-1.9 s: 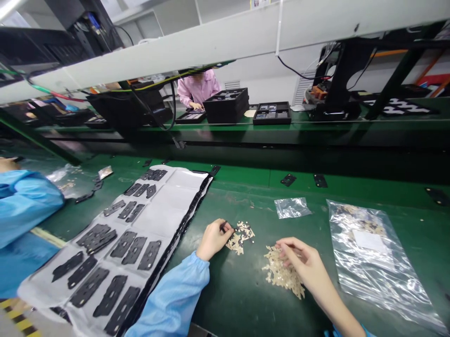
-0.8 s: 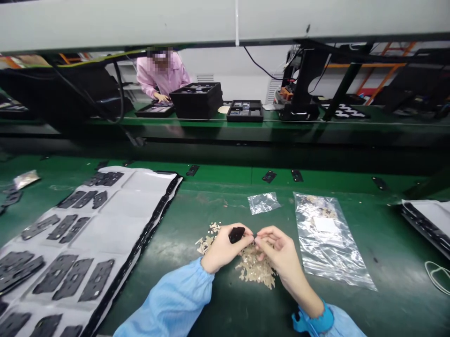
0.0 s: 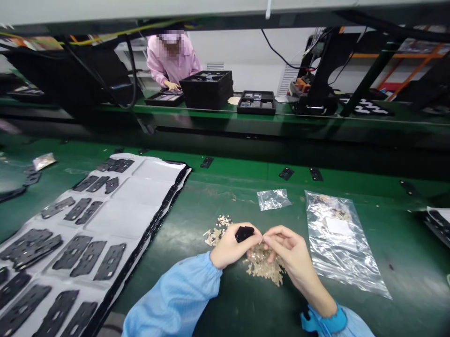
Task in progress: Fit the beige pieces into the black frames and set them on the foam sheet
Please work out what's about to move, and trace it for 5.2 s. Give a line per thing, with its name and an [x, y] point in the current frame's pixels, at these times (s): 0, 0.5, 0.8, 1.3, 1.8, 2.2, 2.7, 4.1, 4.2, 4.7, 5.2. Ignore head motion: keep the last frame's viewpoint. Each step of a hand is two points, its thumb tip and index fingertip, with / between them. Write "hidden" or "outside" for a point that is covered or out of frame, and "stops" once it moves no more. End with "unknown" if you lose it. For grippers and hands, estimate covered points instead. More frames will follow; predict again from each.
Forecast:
black plastic frame: [244, 233] [246, 237] [247, 239] [246, 239] [247, 239] [247, 239] [240, 230] [243, 234] [242, 234] [249, 241] [250, 249]
small beige adhesive piece: [262, 238] [261, 239] [260, 238] [260, 238] [260, 239] [260, 239] [257, 236] [263, 237] [281, 226] [270, 231] [264, 233]
left hand: [263, 237]/[262, 242] [260, 241]/[260, 246] [257, 241]/[259, 247] [257, 240]/[258, 248] [257, 242]/[257, 249] [257, 242]/[259, 248] [254, 236]/[252, 233] [252, 238]/[257, 242] [252, 236]/[257, 242] [260, 239]/[263, 243] [260, 244]/[268, 237]
right hand: [265, 239]/[266, 238] [265, 240]/[262, 241] [266, 244]/[258, 246] [267, 243]/[259, 245] [267, 246]/[258, 246] [265, 242]/[260, 245] [277, 247]/[262, 245] [271, 236]/[270, 238] [282, 228]/[282, 227] [272, 231]/[274, 235] [266, 236]/[265, 240]

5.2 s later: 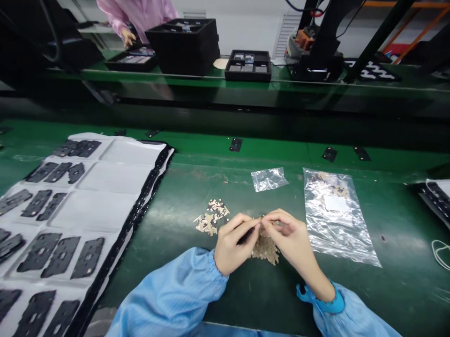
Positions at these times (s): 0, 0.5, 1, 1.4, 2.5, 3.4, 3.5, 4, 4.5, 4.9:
black plastic frame: [245, 235] [235, 221] [231, 222] [235, 203] [240, 206] [242, 207] [243, 208] [246, 212] stops
small beige adhesive piece: [261, 218] [258, 218] [266, 217] [250, 213] [251, 215] [253, 217] [254, 218] [257, 223] stops
left hand: [257, 229]/[265, 221] [253, 216]/[256, 221] [242, 218]/[244, 214] [242, 205]/[238, 197] [245, 207]/[244, 197] [248, 209]/[246, 199] [249, 210]/[246, 200] [252, 213]/[250, 203] stops
right hand: [263, 222]/[262, 224] [264, 219]/[262, 218] [268, 217]/[267, 221] [267, 218]/[255, 219] [265, 216]/[252, 215] [267, 212]/[255, 215] [266, 214]/[257, 216] [258, 219]/[258, 222] [257, 225]/[258, 222] [260, 221]/[259, 225]

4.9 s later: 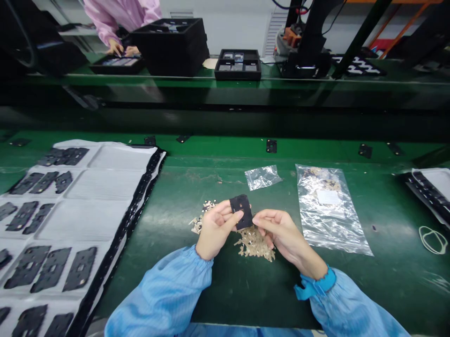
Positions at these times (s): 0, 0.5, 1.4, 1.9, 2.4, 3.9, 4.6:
black plastic frame: [242, 212] [246, 213] [251, 221] [258, 224] [261, 228] [281, 134] [281, 134]
black plastic frame: [184, 139] [184, 139] [184, 139] [184, 139] [184, 139] [223, 142] [282, 211]
left hand: [243, 212]/[243, 201] [244, 213]/[244, 201] [247, 217]/[251, 215] [248, 223]/[254, 223] [251, 227]/[262, 221] [218, 136]/[214, 134] [249, 195]/[259, 204]
right hand: [253, 219]/[253, 223] [253, 222]/[253, 222] [255, 221]/[248, 219] [266, 222]/[251, 223] [262, 220]/[251, 222] [271, 216]/[260, 204] [282, 207]/[268, 209]

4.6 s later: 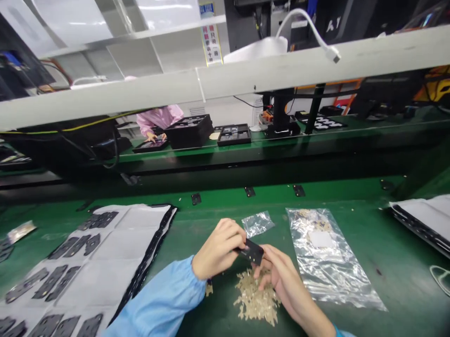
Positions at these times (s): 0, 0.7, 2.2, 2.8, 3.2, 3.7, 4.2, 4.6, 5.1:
black plastic frame: [251, 251] [171, 276] [227, 266] [224, 267] [221, 263] [223, 264] [225, 267] [227, 272] [224, 266]
small beige adhesive piece: hidden hidden [246, 262] [243, 268] [240, 258] [243, 261] [246, 264] [247, 265] [259, 249]
left hand: [237, 242]/[244, 249] [188, 267]/[190, 267] [245, 266]/[246, 274] [240, 274]/[243, 280] [238, 266]/[239, 265] [240, 264]/[242, 263] [245, 267]/[247, 267] [244, 268]/[248, 268] [239, 263]/[243, 268]
right hand: [262, 251]/[254, 254] [240, 273]/[237, 280] [248, 264]/[248, 264] [247, 270]/[243, 275] [254, 267]/[249, 274] [264, 281]/[251, 287] [247, 266]/[247, 268] [247, 267]/[247, 271] [260, 251]/[261, 253]

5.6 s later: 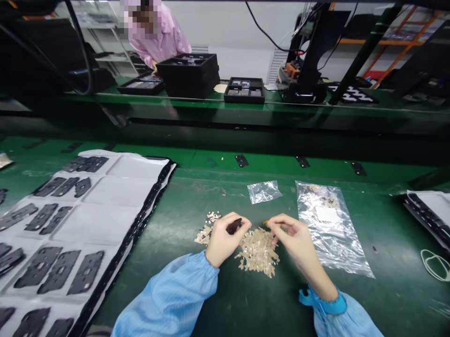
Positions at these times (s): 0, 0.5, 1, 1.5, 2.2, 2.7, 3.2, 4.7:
black plastic frame: [234, 226] [245, 241] [244, 242] [234, 226] [230, 227] [237, 214] stops
small beige adhesive piece: [266, 223] [265, 222] [259, 230] [256, 225] [258, 229] [246, 225] [246, 226] [248, 229]
left hand: [251, 224]/[251, 229] [252, 238]/[260, 238] [255, 237]/[263, 231] [253, 224]/[256, 224] [240, 223]/[240, 219] [241, 215]/[240, 207] stops
right hand: [268, 224]/[268, 226] [268, 223]/[268, 225] [259, 230]/[259, 232] [262, 227]/[259, 225] [261, 228]/[260, 231] [258, 228]/[247, 234] [258, 226]/[251, 241] [263, 223]/[254, 227]

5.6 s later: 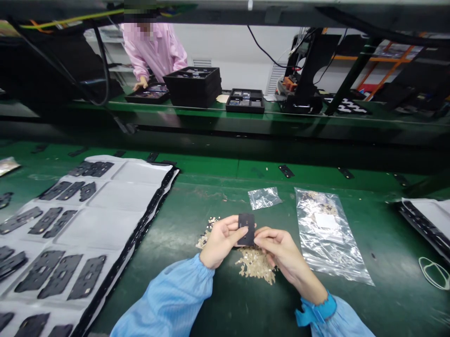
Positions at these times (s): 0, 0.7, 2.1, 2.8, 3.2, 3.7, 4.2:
left hand: [252, 229]/[252, 220] [250, 228]/[250, 219] [244, 223]/[238, 206] [245, 223]/[239, 207] [246, 224]/[241, 208] [249, 227]/[243, 209] [251, 229]/[247, 211]
right hand: [255, 241]/[256, 242] [254, 237]/[254, 241] [263, 231]/[253, 232] [263, 229]/[255, 232] [262, 231]/[255, 233] [257, 235]/[254, 237] [256, 237]/[255, 241]

